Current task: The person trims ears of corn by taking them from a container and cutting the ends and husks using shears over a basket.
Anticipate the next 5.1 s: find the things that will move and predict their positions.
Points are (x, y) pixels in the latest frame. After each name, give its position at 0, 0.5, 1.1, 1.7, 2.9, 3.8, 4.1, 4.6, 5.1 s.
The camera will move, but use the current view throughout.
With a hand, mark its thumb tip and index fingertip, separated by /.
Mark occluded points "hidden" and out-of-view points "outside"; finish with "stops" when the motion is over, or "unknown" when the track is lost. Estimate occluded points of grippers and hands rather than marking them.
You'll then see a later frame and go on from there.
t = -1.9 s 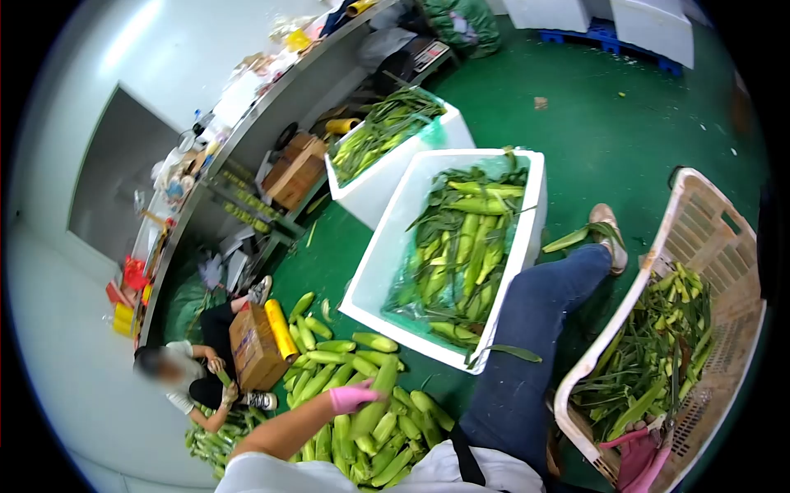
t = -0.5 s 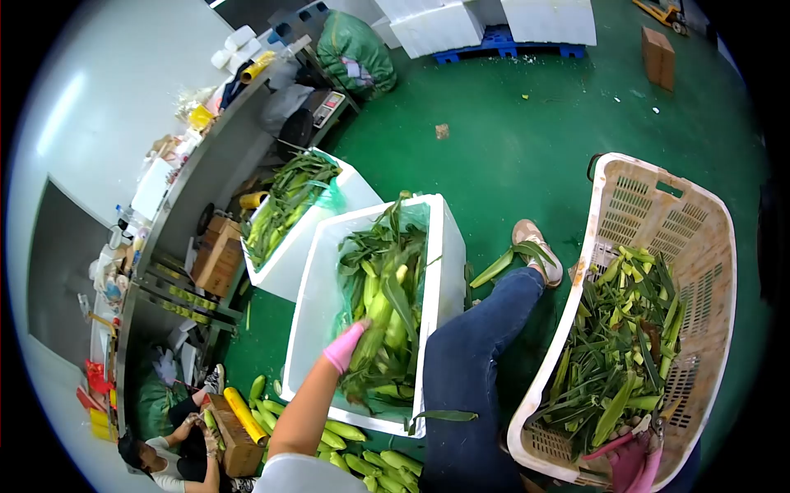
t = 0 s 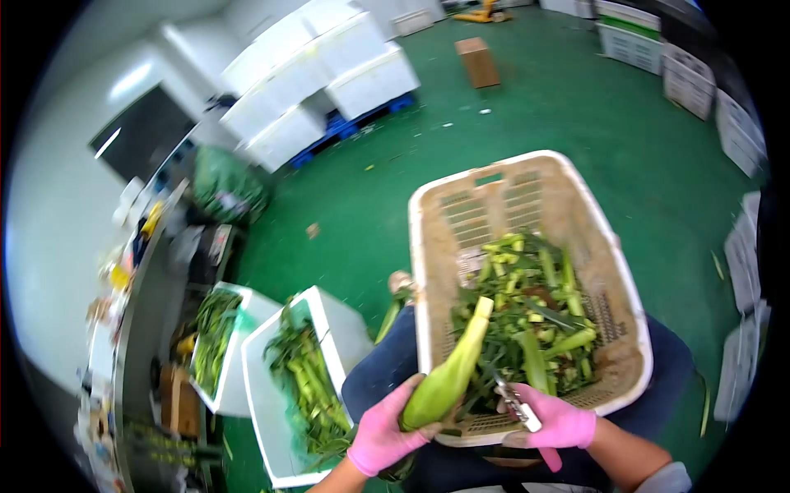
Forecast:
pink-handled pruning shears: (518, 407) (567, 365) (588, 321) (599, 312) (554, 400) (560, 418) (558, 390) (486, 454) (482, 442)
green ear of corn: (444, 380) (512, 370) (531, 359) (531, 366) (507, 379) (497, 415) (449, 422) outside hidden
green ear of corn: hidden hidden hidden hidden hidden hidden hidden (313, 423) (333, 415)
left hand: (442, 427)/(420, 377) (508, 381)/(519, 367) (527, 397)/(523, 332) (528, 404)/(526, 333) (523, 390)/(508, 355) (485, 439)/(504, 393) (424, 429)/(472, 414) outside (347, 412)/(359, 420)
right hand: (514, 443)/(503, 397) (556, 390)/(557, 373) (573, 352)/(567, 316) (578, 344)/(571, 313) (539, 436)/(540, 392) (550, 441)/(535, 408) (547, 413)/(536, 406) (465, 480)/(455, 467) (495, 450)/(471, 448)

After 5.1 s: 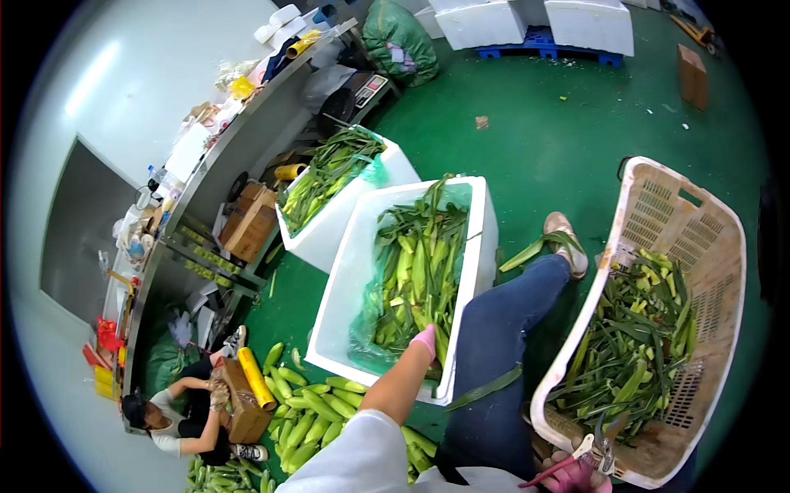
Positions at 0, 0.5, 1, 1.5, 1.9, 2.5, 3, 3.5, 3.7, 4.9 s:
pink-handled pruning shears: (588, 456) (622, 452) (669, 456) (661, 473) (651, 465) (664, 451) (649, 458) (674, 440) (670, 432) (709, 413)
green ear of corn: (428, 323) (578, 334) (675, 433) (694, 386) (686, 427) (678, 420) (673, 409) (682, 414) stops
left hand: (434, 322)/(436, 336) (570, 365)/(568, 319) (625, 456)/(654, 410) (655, 416)/(669, 357) (637, 438)/(667, 389) (635, 408)/(677, 394) (648, 411)/(648, 396) (637, 444)/(664, 394) (634, 443)/(654, 401) (621, 444)/(666, 397)
right hand: (597, 472)/(569, 453) (582, 487)/(603, 432) (650, 469)/(681, 424) outside/(650, 463) (634, 483)/(654, 437) (649, 464)/(646, 450) (629, 466)/(643, 436) (658, 453)/(695, 410) (660, 446)/(682, 411) (700, 422)/(697, 402)

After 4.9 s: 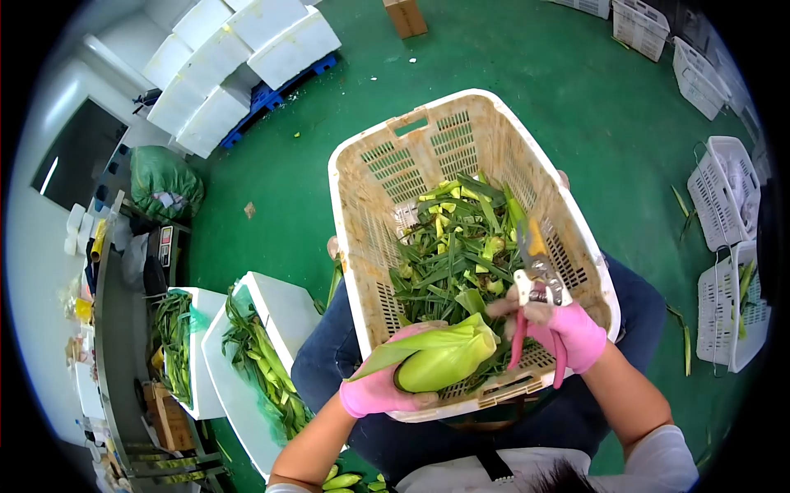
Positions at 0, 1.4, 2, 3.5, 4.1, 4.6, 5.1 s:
pink-handled pruning shears: (539, 291) (434, 364) hidden (517, 345) (523, 319) (523, 377) (518, 363)
green ear of corn: (444, 357) (351, 407) outside hidden hidden hidden hidden
green ear of corn: hidden hidden hidden (359, 305) (461, 317) (445, 382) (374, 315)
left hand: (438, 402)/(449, 332) (332, 409)/(373, 375) outside (347, 326)/(391, 294) (462, 359)/(441, 320) (418, 422)/(460, 368) (370, 327)/(381, 288)
right hand: (530, 313)/(510, 297) (421, 392)/(419, 370) (525, 256)/(527, 231) (513, 368)/(492, 333) (510, 354)/(513, 293) (530, 404)/(495, 363) (507, 400)/(492, 376)

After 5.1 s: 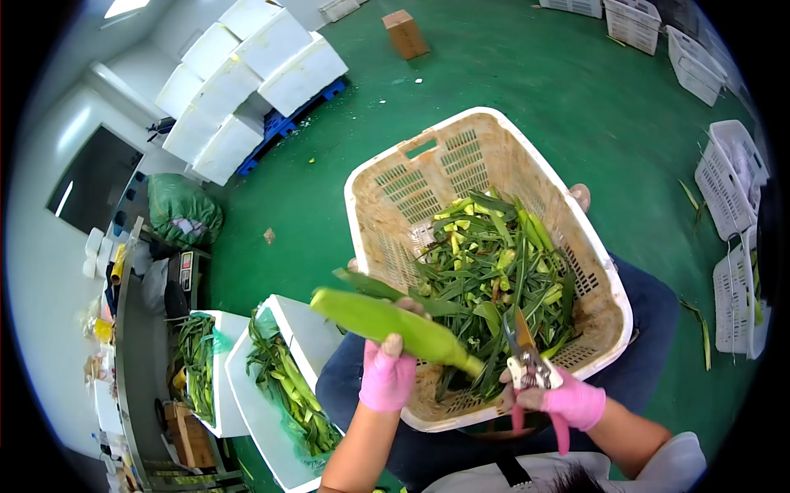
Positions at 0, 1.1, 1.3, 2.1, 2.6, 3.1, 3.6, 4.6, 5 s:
pink-handled pruning shears: (530, 367) (509, 349) (523, 357) (632, 311) (451, 372) hidden hidden (602, 322) (528, 316)
green ear of corn: (393, 328) (472, 382) (478, 394) (556, 345) outside hidden hidden hidden hidden
green ear of corn: hidden hidden hidden hidden hidden hidden (314, 367) (493, 297) (513, 339)
left hand: (389, 338)/(399, 303) (462, 376)/(462, 348) (457, 347)/(468, 324) (500, 387)/(476, 314) outside (294, 405)/(295, 401) (319, 363)/(336, 362) (482, 317)/(466, 290) (489, 333)/(529, 336)
right hand: (520, 402)/(506, 381) (473, 390)/(488, 339) (485, 399)/(505, 346) (589, 340)/(611, 280) (445, 379)/(438, 360) (480, 331)/(453, 336) (508, 320)/(496, 329) (580, 349)/(583, 326) (514, 335)/(534, 295)

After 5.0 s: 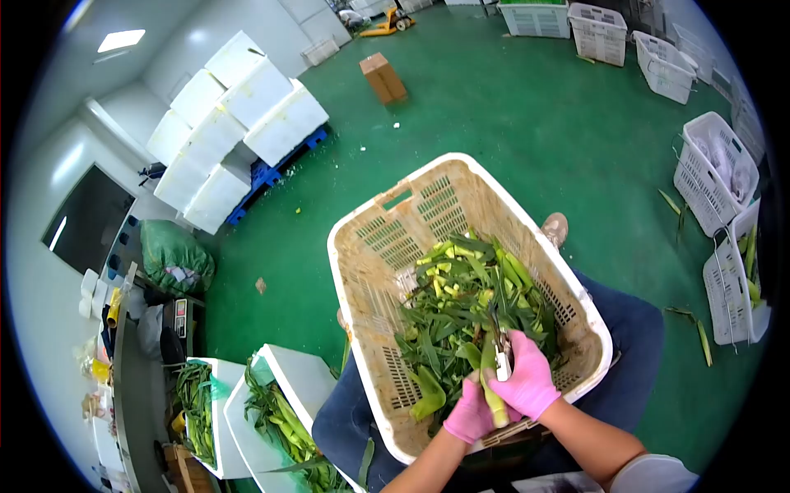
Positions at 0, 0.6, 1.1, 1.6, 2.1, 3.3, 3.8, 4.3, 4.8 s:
pink-handled pruning shears: (501, 355) (508, 376) (490, 378) (493, 374) (505, 377) (470, 407) (465, 410) (468, 468) (472, 445)
green ear of corn: (491, 376) (448, 373) (454, 397) (446, 394) (428, 400) (391, 384) (369, 398) outside hidden
left hand: (466, 373)/(507, 371) (435, 397)/(462, 377) (452, 428)/(450, 393) (457, 428)/(426, 389) (435, 439)/(416, 394) (354, 396)/(377, 369) (332, 393)/(365, 378) outside (327, 479)/(315, 469)
right hand: (489, 373)/(506, 334) (500, 397)/(509, 356) (494, 390)/(499, 349) (489, 394)/(499, 347) (500, 400)/(489, 396) (443, 440)/(456, 386) (451, 434)/(450, 416) (450, 486)/(450, 471) (456, 479)/(460, 461)

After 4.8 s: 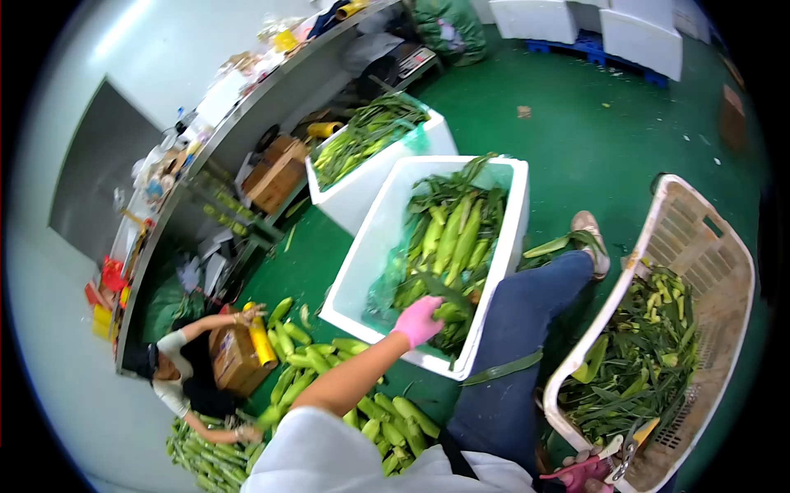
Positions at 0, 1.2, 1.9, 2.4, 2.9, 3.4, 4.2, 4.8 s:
pink-handled pruning shears: (614, 460) (659, 434) (648, 471) (635, 456) (630, 462) (646, 462) (658, 429) (636, 416)
green ear of corn: hidden (656, 395) (638, 418) (652, 386) (646, 387) (681, 335) (601, 353) hidden
left hand: (440, 323)/(441, 302) (633, 425)/(661, 375) (614, 434)/(647, 412) (633, 408)/(664, 368) (625, 422)/(649, 388) (689, 345)/(684, 304) (599, 332)/(604, 328) (339, 331)/(330, 314)
right hand: (577, 472)/(577, 455) (643, 453)/(664, 420) (633, 492)/(641, 461) (617, 474)/(628, 442) (612, 484)/(611, 466) (619, 484)/(636, 451) (642, 431)/(643, 422) (652, 417)/(630, 405)

